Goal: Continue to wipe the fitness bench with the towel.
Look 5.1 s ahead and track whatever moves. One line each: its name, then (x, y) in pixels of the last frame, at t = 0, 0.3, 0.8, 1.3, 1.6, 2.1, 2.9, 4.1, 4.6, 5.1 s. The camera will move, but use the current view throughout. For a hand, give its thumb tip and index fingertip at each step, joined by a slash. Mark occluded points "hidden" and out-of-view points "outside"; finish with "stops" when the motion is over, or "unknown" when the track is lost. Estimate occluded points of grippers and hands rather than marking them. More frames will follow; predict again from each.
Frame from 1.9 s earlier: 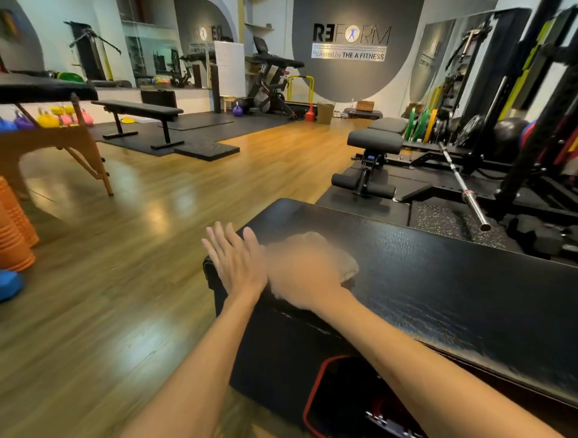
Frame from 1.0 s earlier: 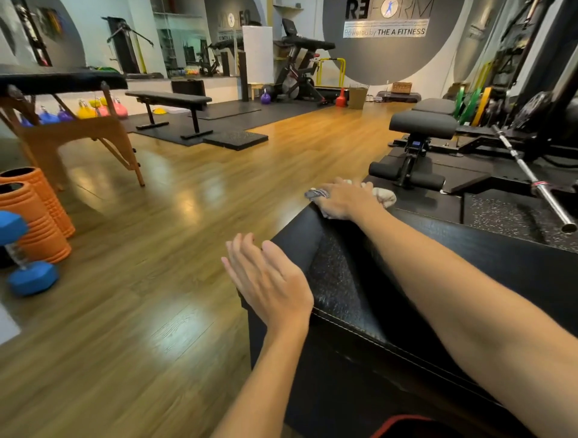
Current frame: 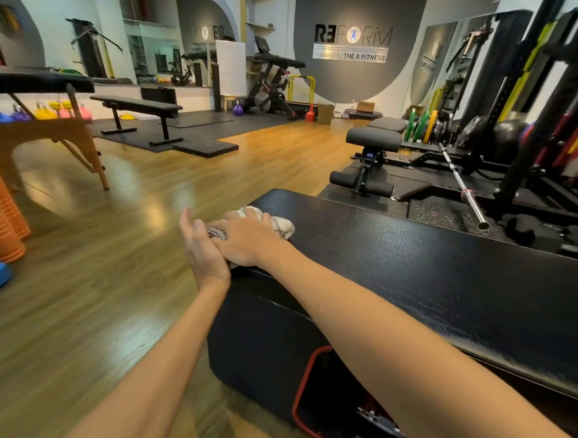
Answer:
cream diamond-patterned towel: (257, 226) (280, 235) (354, 257) (342, 220) (319, 200) (271, 214) (421, 270) outside outside outside
left hand: (196, 221)/(186, 205) (207, 212)/(197, 204) (228, 215)/(209, 208) (215, 215)/(197, 218) (215, 219)/(200, 219) (212, 214)/(195, 221) (321, 222)/(312, 226) (387, 251)/(372, 238) (394, 243)/(382, 239) (395, 243)/(382, 242)
right hand: (206, 233)/(207, 226) (235, 247)/(231, 229) (323, 271)/(315, 252) (314, 223)/(312, 216) (290, 199)/(293, 195) (227, 220)/(233, 214) (388, 278)/(376, 259) outside outside outside

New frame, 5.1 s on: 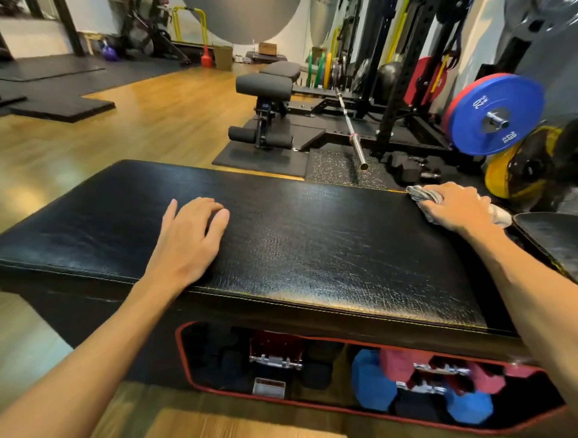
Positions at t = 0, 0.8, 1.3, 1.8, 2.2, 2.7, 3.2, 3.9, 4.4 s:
cream diamond-patterned towel: (456, 204) (455, 205) (378, 203) (365, 239) (372, 232) (353, 203) (342, 260) (293, 215) (289, 223)
left hand: (221, 211)/(223, 208) (225, 210)/(225, 210) (230, 212)/(228, 214) (242, 218)/(233, 214) (326, 222)/(326, 215) (322, 211)/(324, 218) (264, 234)/(262, 228) (252, 224)/(258, 218) (261, 206)/(254, 198)
right hand: (421, 202)/(420, 194) (421, 201)/(422, 194) (343, 200)/(343, 190) (325, 246)/(323, 226) (329, 223)/(329, 215) (317, 204)/(320, 195) (303, 277)/(298, 252) (266, 225)/(269, 215) (312, 202)/(306, 208)

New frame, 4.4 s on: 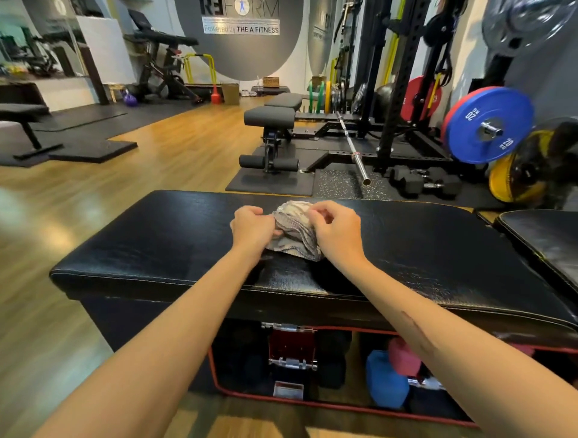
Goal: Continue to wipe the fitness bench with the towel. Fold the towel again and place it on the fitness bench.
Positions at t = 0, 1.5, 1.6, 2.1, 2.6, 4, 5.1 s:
cream diamond-patterned towel: (294, 230) (335, 222) (333, 222) (338, 238) (333, 237) (314, 235) (324, 210)
left hand: (271, 218)/(265, 213) (354, 230)/(331, 200) (319, 229)/(312, 212) (298, 250)/(303, 232) (289, 236)/(294, 234) (283, 203)/(290, 208) (277, 164)/(280, 165)
right hand: (311, 212)/(307, 217) (346, 224)/(355, 192) (363, 228)/(361, 203) (390, 251)/(364, 240) (365, 258)/(360, 241) (352, 253)/(354, 234) (377, 159)/(389, 172)

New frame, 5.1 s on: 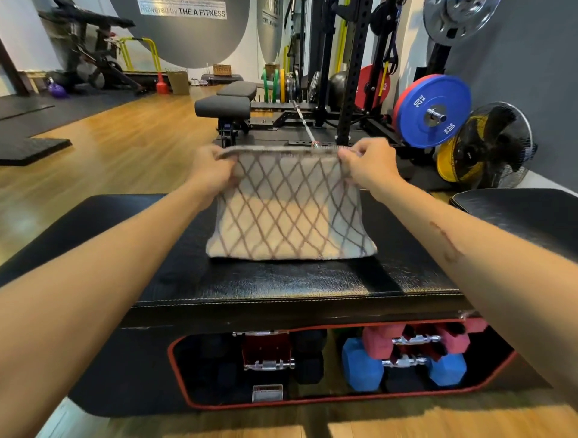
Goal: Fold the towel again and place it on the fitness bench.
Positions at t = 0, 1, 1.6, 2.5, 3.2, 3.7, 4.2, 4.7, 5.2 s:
cream diamond-patterned towel: (289, 206) (301, 246) (298, 220) (307, 245) (350, 255) (366, 216) (373, 224) (400, 268) (403, 240)
left hand: (234, 158)/(237, 160) (291, 214)/(288, 217) (291, 197)/(285, 186) (300, 223)/(292, 206) (349, 228)/(342, 210) (361, 195)/(355, 183) (371, 204)/(362, 189) (399, 242)/(387, 220) (404, 215)/(394, 200)
right hand: (340, 149)/(352, 163) (302, 220)/(306, 206) (298, 200)/(302, 188) (307, 225)/(313, 208) (359, 232)/(361, 214) (369, 197)/(372, 185) (375, 206)/(379, 193) (409, 244)/(410, 225) (411, 218)/(412, 204)

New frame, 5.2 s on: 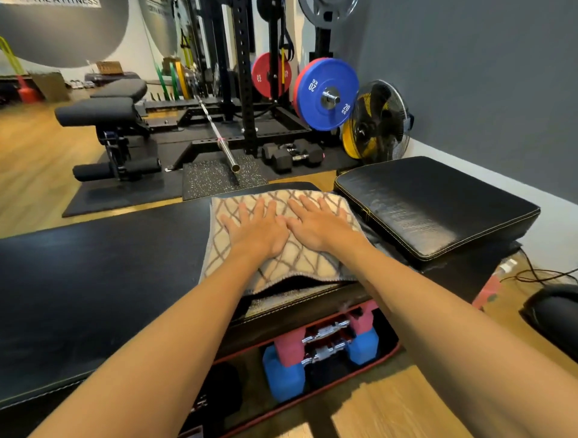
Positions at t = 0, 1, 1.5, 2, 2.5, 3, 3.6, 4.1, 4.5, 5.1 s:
cream diamond-patterned towel: (285, 238) (293, 223) (305, 254) (240, 260) (132, 280) outside outside outside outside outside
left hand: (277, 213)/(270, 197) (290, 199)/(280, 185) (290, 224)/(284, 205) (218, 234)/(217, 214) (98, 258)/(98, 236) outside outside outside outside outside
right hand: (286, 215)/(290, 197) (296, 203)/(300, 190) (304, 230)/(310, 209) (229, 239)/(244, 215) (113, 260)/(132, 231) outside outside outside outside outside

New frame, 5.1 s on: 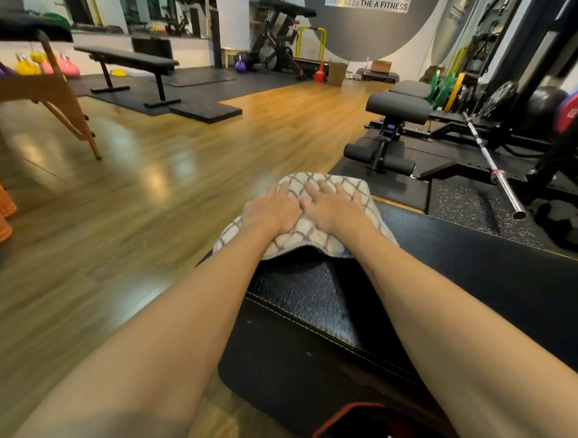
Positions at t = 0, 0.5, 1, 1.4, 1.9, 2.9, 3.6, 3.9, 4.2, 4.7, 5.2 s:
cream diamond-patterned towel: (304, 215) (291, 281) (397, 316) (458, 338) (436, 270) (438, 274) (394, 297) (358, 247) (346, 222) (366, 253) (487, 312)
left hand: (292, 192)/(286, 179) (277, 248)/(264, 222) (391, 277)/(373, 243) (455, 297)/(433, 258) (434, 241)/(421, 217) (434, 247)/(421, 222) (390, 265)/(377, 236) (354, 221)/(345, 202) (343, 198)/(336, 183) (364, 226)/(354, 205) (495, 279)/(475, 248)
right hand: (303, 195)/(307, 180) (291, 250)/(295, 225) (410, 284)/(404, 252) (472, 303)/(466, 268) (449, 247)/(450, 227) (454, 254)/(458, 233) (403, 268)/(408, 240) (367, 225)/(375, 207) (357, 201)/(363, 189) (382, 232)/(388, 213) (518, 289)/(514, 261)

